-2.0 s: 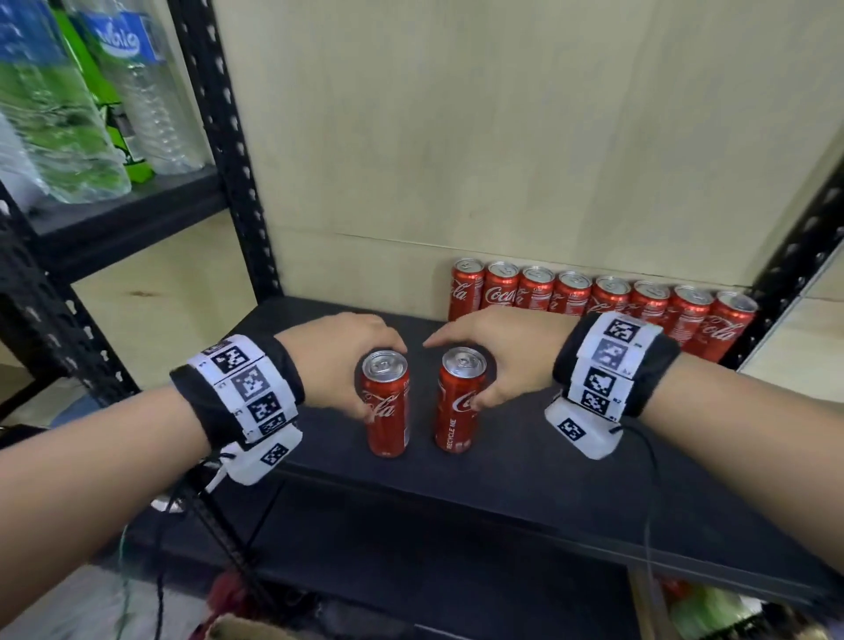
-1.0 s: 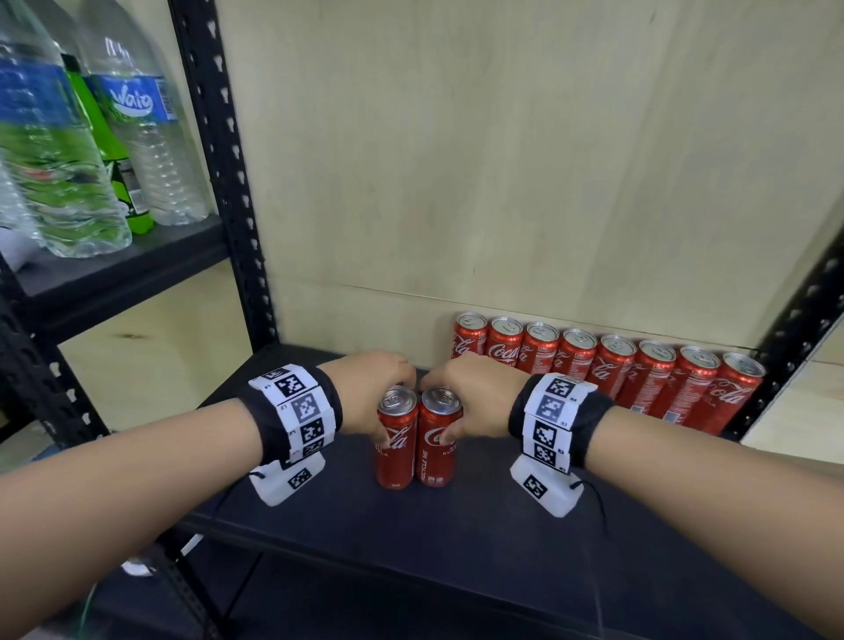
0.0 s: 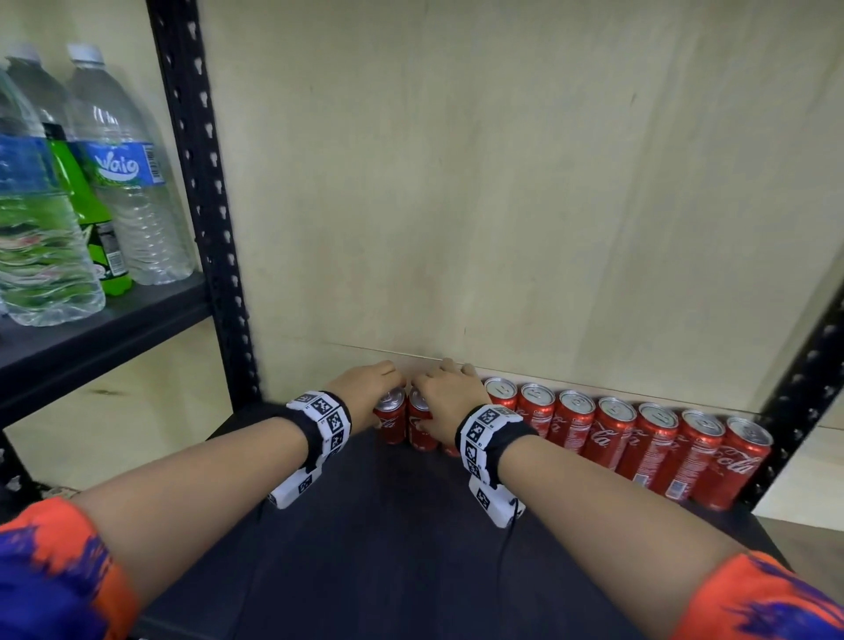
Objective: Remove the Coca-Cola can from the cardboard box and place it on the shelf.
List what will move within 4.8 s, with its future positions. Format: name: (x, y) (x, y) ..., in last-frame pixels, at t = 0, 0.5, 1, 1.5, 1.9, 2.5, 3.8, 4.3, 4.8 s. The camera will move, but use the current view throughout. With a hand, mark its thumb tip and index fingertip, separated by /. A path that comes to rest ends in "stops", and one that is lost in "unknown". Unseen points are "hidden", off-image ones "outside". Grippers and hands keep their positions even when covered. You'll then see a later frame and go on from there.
left hand: (377, 423)/(399, 384) (388, 400)/(409, 351) (384, 407)/(403, 359) (331, 424)/(321, 371) (172, 568)/(180, 504) outside outside outside outside
right hand: (422, 418)/(421, 393) (428, 409)/(423, 362) (413, 413)/(424, 366) (400, 407)/(428, 353) (354, 580)/(405, 490) outside outside outside outside

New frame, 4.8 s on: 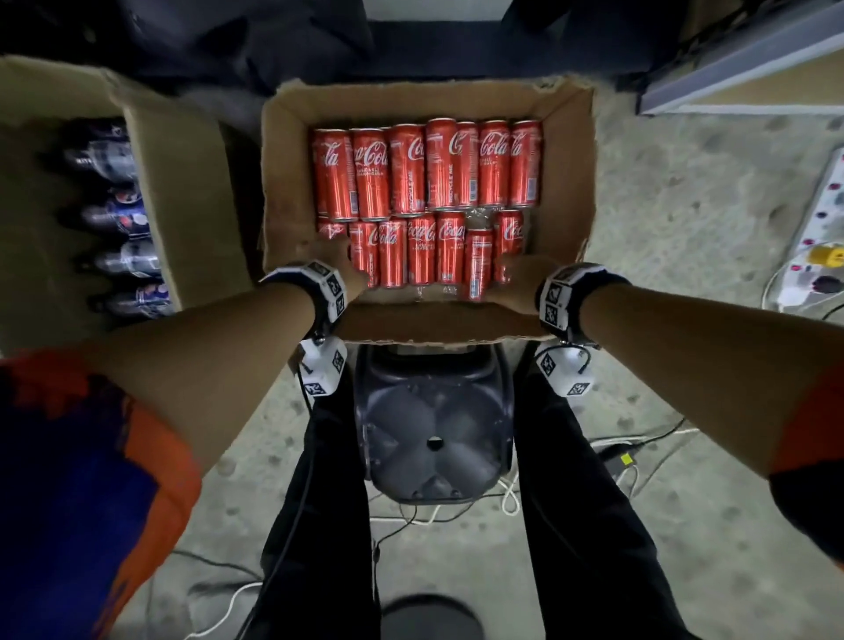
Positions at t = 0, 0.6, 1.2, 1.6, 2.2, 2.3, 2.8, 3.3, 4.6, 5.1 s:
red Coca-Cola can: (407, 169) (407, 169) (421, 171) (411, 168) (378, 288) (371, 309) (383, 401) (343, 416) hidden hidden
red Coca-Cola can: (442, 164) (442, 164) (443, 172) (451, 170) (467, 266) (472, 295) (544, 385) (706, 415) hidden hidden
left hand: (373, 262)/(360, 251) (423, 185)/(405, 118) (424, 181)/(415, 140) (435, 196)/(404, 154) (414, 282)/(389, 239) (409, 309)/(382, 263) (476, 460)/(428, 393) unknown
right hand: (474, 291)/(476, 265) (443, 191)/(457, 115) (438, 159)/(450, 124) (439, 198)/(471, 149) (446, 281)/(463, 230) (446, 309)/(459, 258) (516, 455)/(516, 375) unknown

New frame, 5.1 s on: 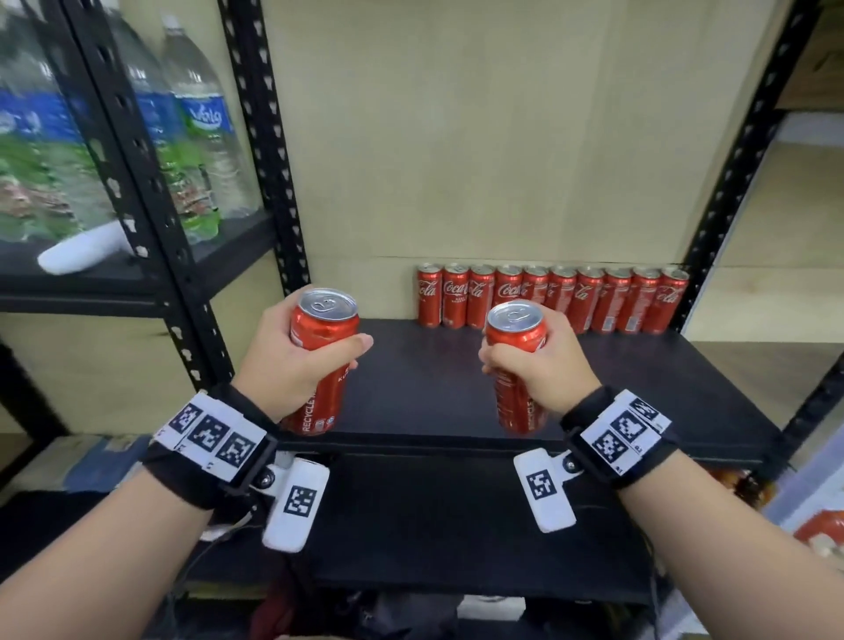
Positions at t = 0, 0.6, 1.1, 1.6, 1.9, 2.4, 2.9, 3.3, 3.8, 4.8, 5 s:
red Coca-Cola can: (318, 360) (421, 363) (450, 380) (451, 384) (454, 380) (416, 354) (390, 326) (386, 308) (382, 298) stops
red Coca-Cola can: (517, 366) (498, 355) (498, 375) (501, 375) (487, 374) (444, 349) (415, 321) (406, 303) stops
left hand: (369, 339)/(352, 315) (457, 352)/(435, 333) (485, 373)/(460, 349) (457, 386)/(465, 332) (459, 378)/(464, 336) (419, 353)/(422, 319) (390, 326)/(393, 296) (381, 308)/(386, 279) (371, 298)/(387, 262) (376, 265)/(368, 247) (366, 271)/(353, 251)
right hand: (481, 354)/(491, 333) (482, 351)/(487, 334) (487, 372)/(483, 341) (520, 367)/(480, 335) (504, 367)/(471, 340) (457, 342)/(437, 320) (419, 311)/(411, 289) (413, 297)/(410, 279) (412, 287)/(406, 261) (407, 274)/(411, 255) (411, 276)/(417, 248)

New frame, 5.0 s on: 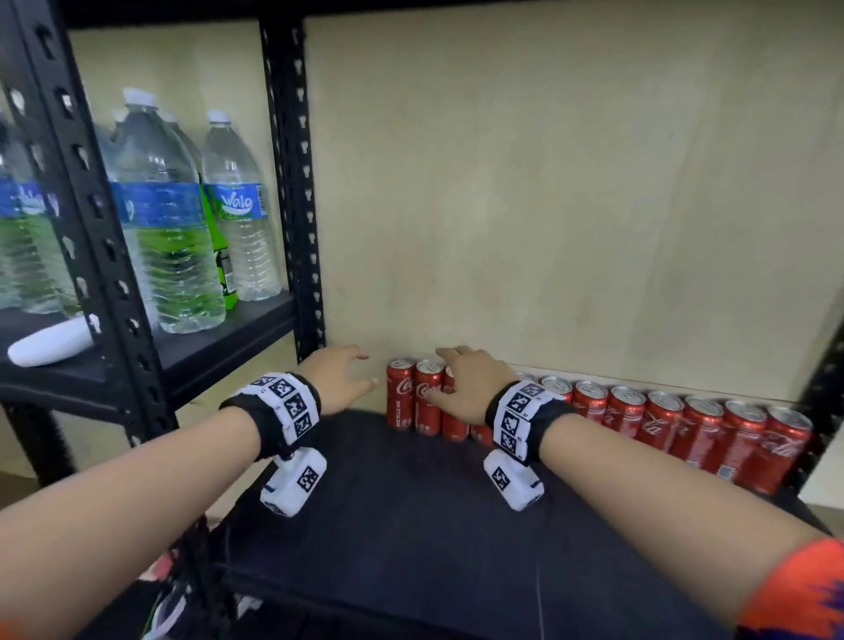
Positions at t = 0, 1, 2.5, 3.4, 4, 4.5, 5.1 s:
left hand: (375, 378)/(365, 350) outside outside outside outside outside outside
right hand: (427, 391)/(440, 354) outside outside outside outside outside outside

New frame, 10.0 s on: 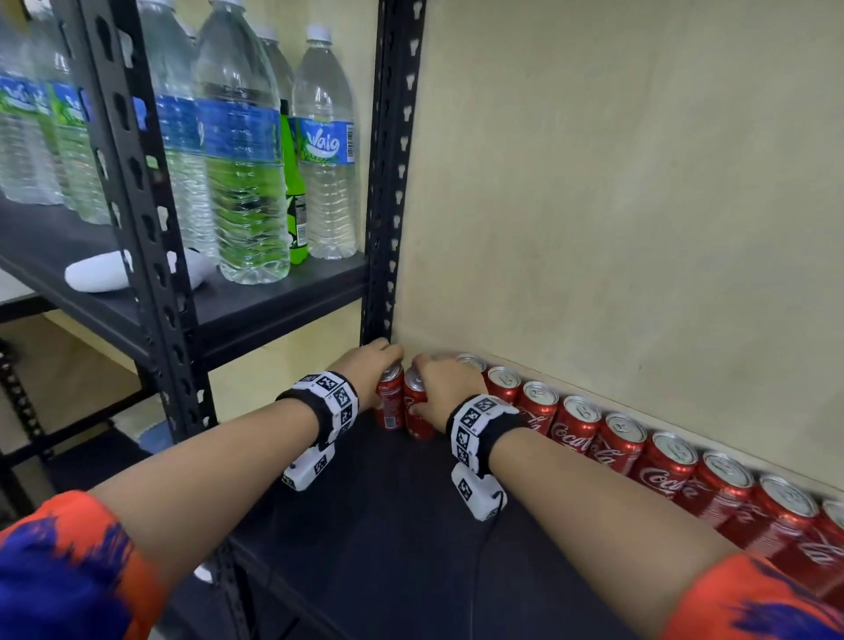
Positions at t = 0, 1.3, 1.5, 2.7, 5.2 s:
red Coca-Cola can: (389, 397) (405, 374) (401, 373) (401, 373) hidden
red Coca-Cola can: (418, 405) (423, 382) (429, 385) (429, 385) hidden
left hand: (386, 400)/(396, 362) (396, 373)/(419, 338) (406, 377)/(407, 330) outside unknown
right hand: (415, 403)/(419, 367) (421, 388)/(435, 345) (422, 378)/(439, 345) outside outside

